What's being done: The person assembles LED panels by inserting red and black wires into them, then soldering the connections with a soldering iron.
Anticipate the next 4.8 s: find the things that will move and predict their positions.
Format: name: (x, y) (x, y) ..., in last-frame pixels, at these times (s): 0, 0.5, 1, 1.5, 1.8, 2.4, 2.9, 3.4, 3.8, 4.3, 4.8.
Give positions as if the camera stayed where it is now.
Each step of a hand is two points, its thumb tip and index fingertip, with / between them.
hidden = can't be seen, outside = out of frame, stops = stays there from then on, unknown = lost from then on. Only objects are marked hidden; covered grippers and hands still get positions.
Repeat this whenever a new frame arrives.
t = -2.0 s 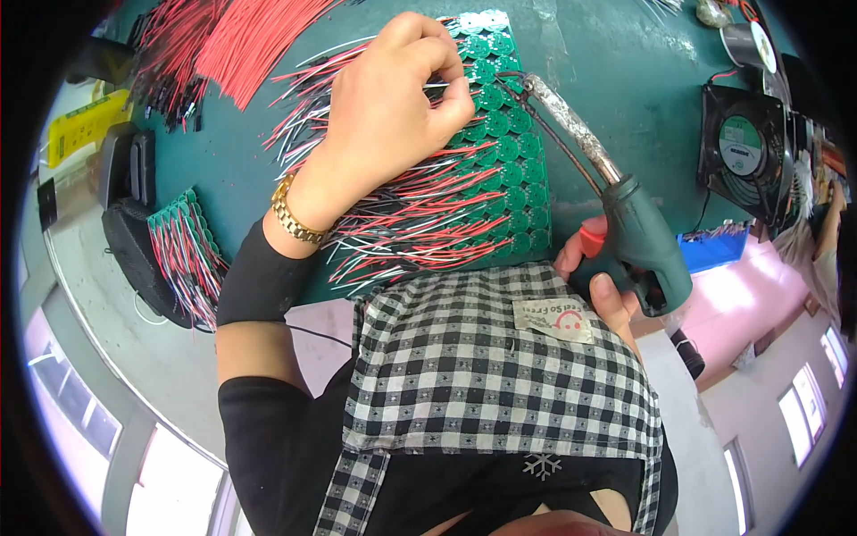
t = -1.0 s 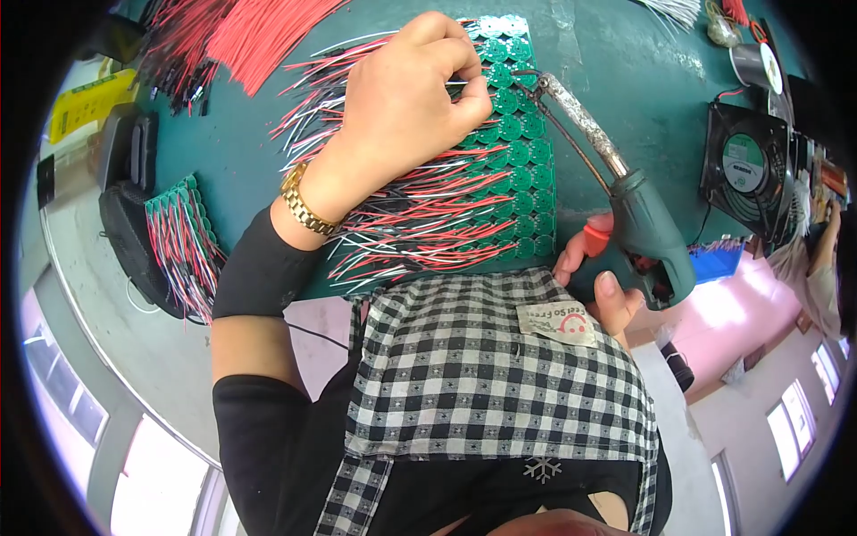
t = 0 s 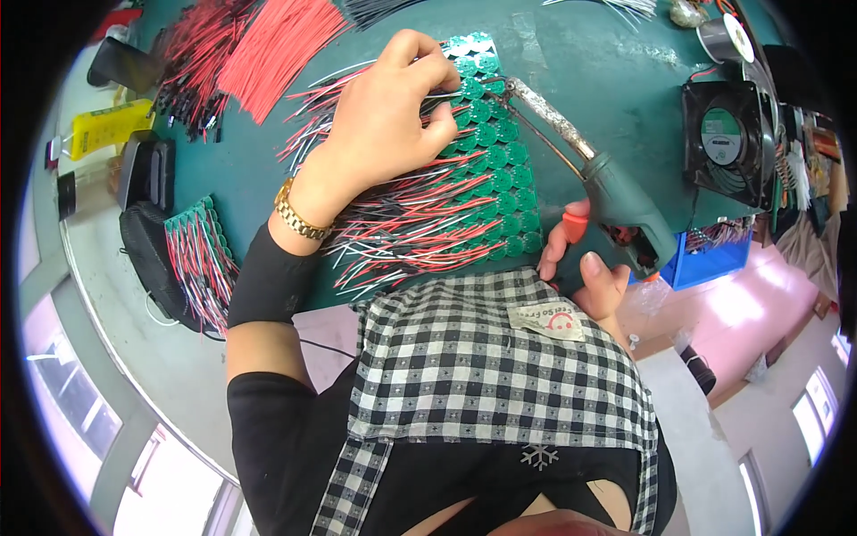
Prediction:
green soldering gun: (608, 185) (609, 186) (606, 188) (592, 176) (583, 170) (602, 177) (601, 183) (667, 227) (620, 204) (588, 179) (581, 201)
small bunch of white wires: (439, 95) (439, 96) (281, 8) (443, 88) (432, 89) (436, 82) (441, 85) (428, 67) (408, 73) (401, 103) (415, 119)
left hand: (441, 106)/(445, 88) (442, 106)/(459, 82) (312, 3)/outside (447, 94)/(444, 87) (444, 94)/(442, 90) (443, 90)/(438, 82) (444, 94)/(442, 88) (432, 77)/(428, 70) (422, 66)/(414, 60) (422, 98)/(414, 93) (430, 112)/(424, 112)
right hand: (587, 258)/(571, 202) (585, 258)/(571, 201) (583, 262)/(570, 202) (579, 252)/(561, 204) (575, 245)/(555, 201) (585, 249)/(566, 196) (584, 259)/(570, 203) (612, 270)/(617, 210) (570, 247)/(576, 203) (554, 239)/(552, 192) (545, 257)/(545, 236)

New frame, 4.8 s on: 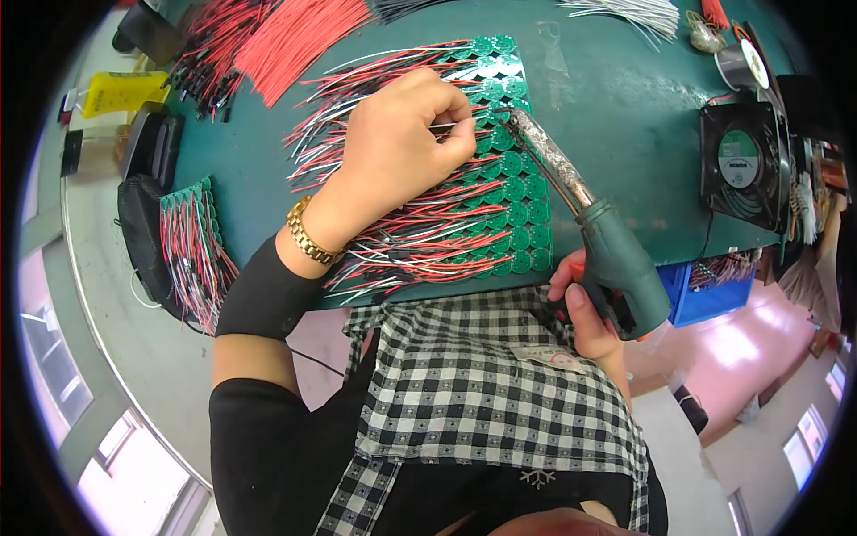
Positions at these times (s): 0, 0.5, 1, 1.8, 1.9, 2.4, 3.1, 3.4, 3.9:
green soldering gun: (605, 233) (614, 244) (616, 259) (650, 280) (646, 278) (640, 292) (636, 285) (634, 283) (595, 268)
small bunch of white wires: hidden hidden hidden hidden hidden outside outside (537, 46) (448, 142)
left hand: (461, 121)/(455, 120) (468, 122)/(460, 119) (467, 124)/(462, 119) (459, 46)/(447, 35) (532, 17)/(529, 0) outside (557, 87)/(567, 85) (514, 50)/(528, 41) (463, 141)/(462, 139)
right hand: (562, 288)/(565, 266) (567, 302)/(573, 261) (569, 307)/(576, 255) (602, 311)/(616, 276) (597, 309)/(616, 273) (596, 317)/(601, 302) (593, 315)/(606, 290) (590, 316)/(603, 282) (557, 310)/(554, 289)

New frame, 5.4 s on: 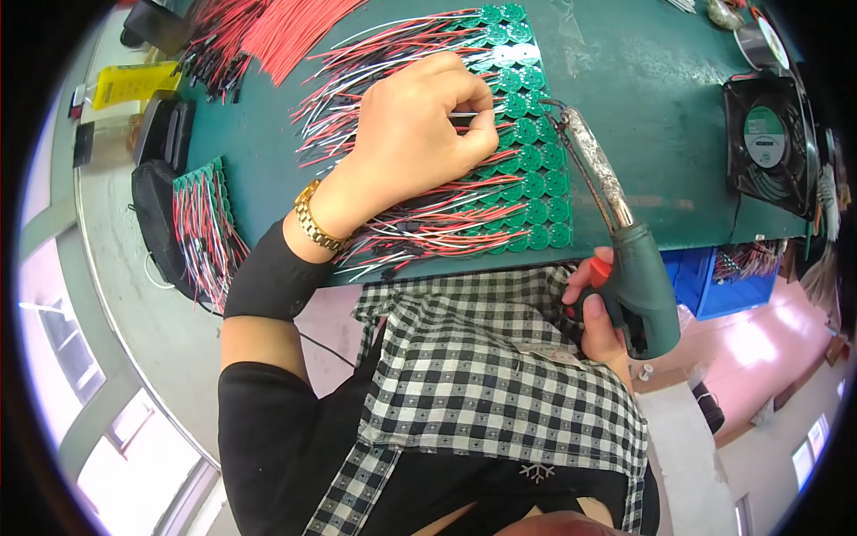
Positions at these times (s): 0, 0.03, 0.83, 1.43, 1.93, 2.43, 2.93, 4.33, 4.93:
green soldering gun: (636, 255) (636, 255) (630, 253) (614, 267) (608, 267) (620, 276) (606, 268) (623, 285) (609, 285)
small bunch of white wires: (463, 115) (463, 115) (458, 112) (467, 138) (472, 139) (475, 137) (474, 136) (467, 151) (479, 156)
left hand: (483, 114)/(477, 110) (483, 114)/(477, 110) (483, 113)/(481, 107) (485, 139)/(480, 135) (491, 137)/(485, 135) (494, 136)/(486, 135) (488, 133)/(482, 129) (481, 149)/(476, 146) (493, 154)/(485, 150)
right hand: (585, 296)/(591, 254) (587, 298)/(595, 251) (583, 302)/(593, 246) (573, 307)/(573, 287) (569, 302)/(568, 286) (574, 315)/(585, 269) (567, 300)/(566, 284) (587, 317)/(584, 291) (572, 315)/(569, 301)

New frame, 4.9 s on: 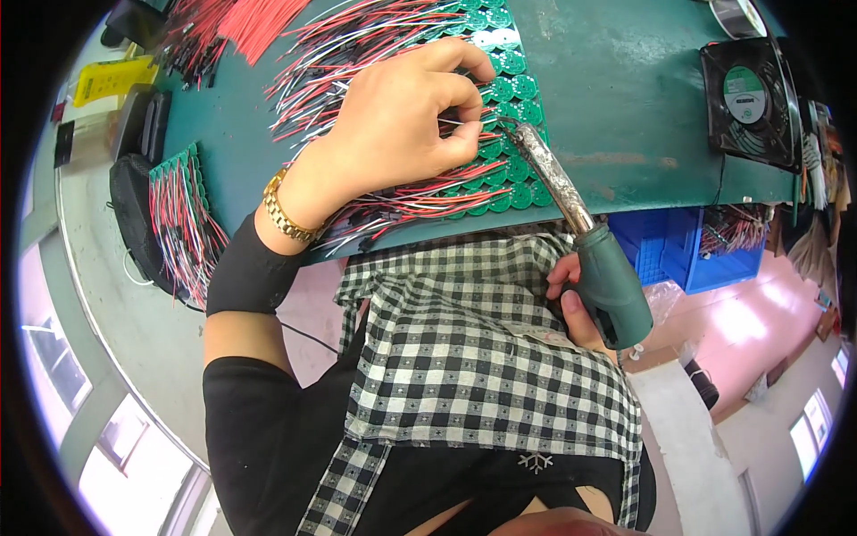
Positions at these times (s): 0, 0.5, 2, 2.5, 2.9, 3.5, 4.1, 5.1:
green soldering gun: (599, 256) (613, 255) (642, 253) (618, 273) (605, 268) (628, 274) (629, 293) (636, 300)
small bunch of white wires: (451, 122) (445, 116) (535, 60) (441, 160) (453, 164) (455, 166) (462, 175) (462, 176)
left hand: (466, 120)/(457, 116) (460, 114)/(453, 113) (502, 46)/(507, 37) (456, 155)/(456, 153) (467, 161)/(464, 159) (468, 158)/(464, 159) (480, 174)/(478, 169) (477, 175)/(475, 171)
right hand: (561, 289)/(557, 275) (574, 291)/(570, 265) (600, 290)/(608, 251) (581, 308)/(578, 285) (571, 303)/(571, 279) (584, 316)/(596, 270) (583, 333)/(594, 287) (591, 333)/(601, 287)

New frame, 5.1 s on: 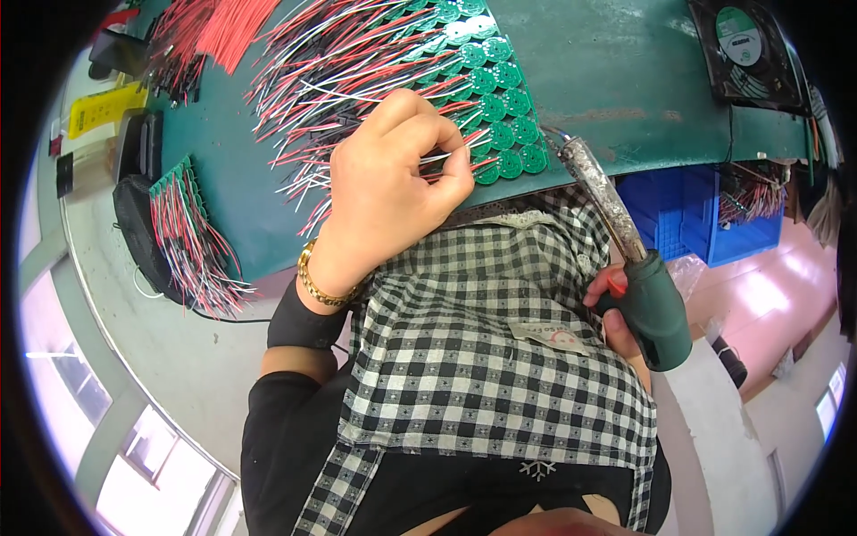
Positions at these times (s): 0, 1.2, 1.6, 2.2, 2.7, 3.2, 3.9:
small bunch of white wires: (435, 158) (436, 158) (437, 158) (432, 172) (449, 183) (451, 183) (462, 181)
left hand: (453, 155)/(448, 151) (453, 153)/(445, 152) (456, 151)/(448, 153) (461, 167)/(451, 159) (469, 179)/(455, 179) (465, 178)/(454, 179) (477, 173)/(465, 175)
right hand: (599, 318)/(608, 266) (606, 317)/(598, 279) (605, 317)/(598, 277) (617, 330)/(621, 275) (594, 333)/(605, 296) (603, 328)/(616, 279) (606, 321)/(621, 278)

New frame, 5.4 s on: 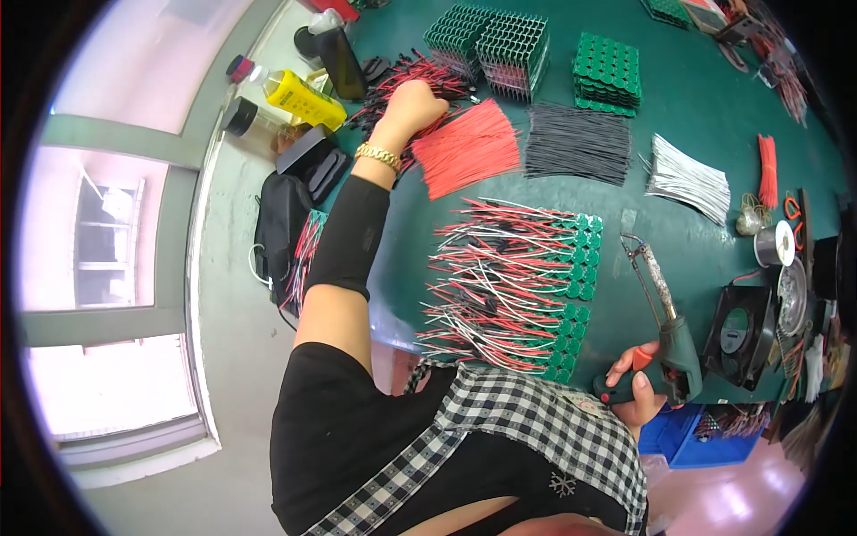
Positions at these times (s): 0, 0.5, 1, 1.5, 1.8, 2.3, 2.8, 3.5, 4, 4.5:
green soldering gun: (675, 336) (672, 336) (658, 344) (641, 339) (639, 339) (649, 346) (656, 342) (659, 345) (648, 351) (641, 351)
red wire with connector: (435, 114) (497, 189) (529, 237) (530, 235) (532, 236) (532, 237) (562, 236) (562, 236) (562, 236) (545, 247)
left hand: (438, 105)/(426, 105) (504, 194)/(498, 192) (544, 238)/(536, 237) (543, 237)/(535, 236) (543, 237)/(536, 237) (545, 239)/(536, 238) (544, 237)/(549, 221) (578, 220)/(580, 210) (569, 234)/(574, 231) (563, 246)/(561, 242)
right hand: (639, 376)/(648, 341) (631, 377)/(639, 343) (613, 383)/(628, 351) (597, 376)/(609, 353) (594, 378)/(605, 359) (601, 376)/(612, 357) (611, 377)/(622, 349) (618, 379)/(626, 352) (607, 384)/(613, 360) (597, 385)/(608, 360)

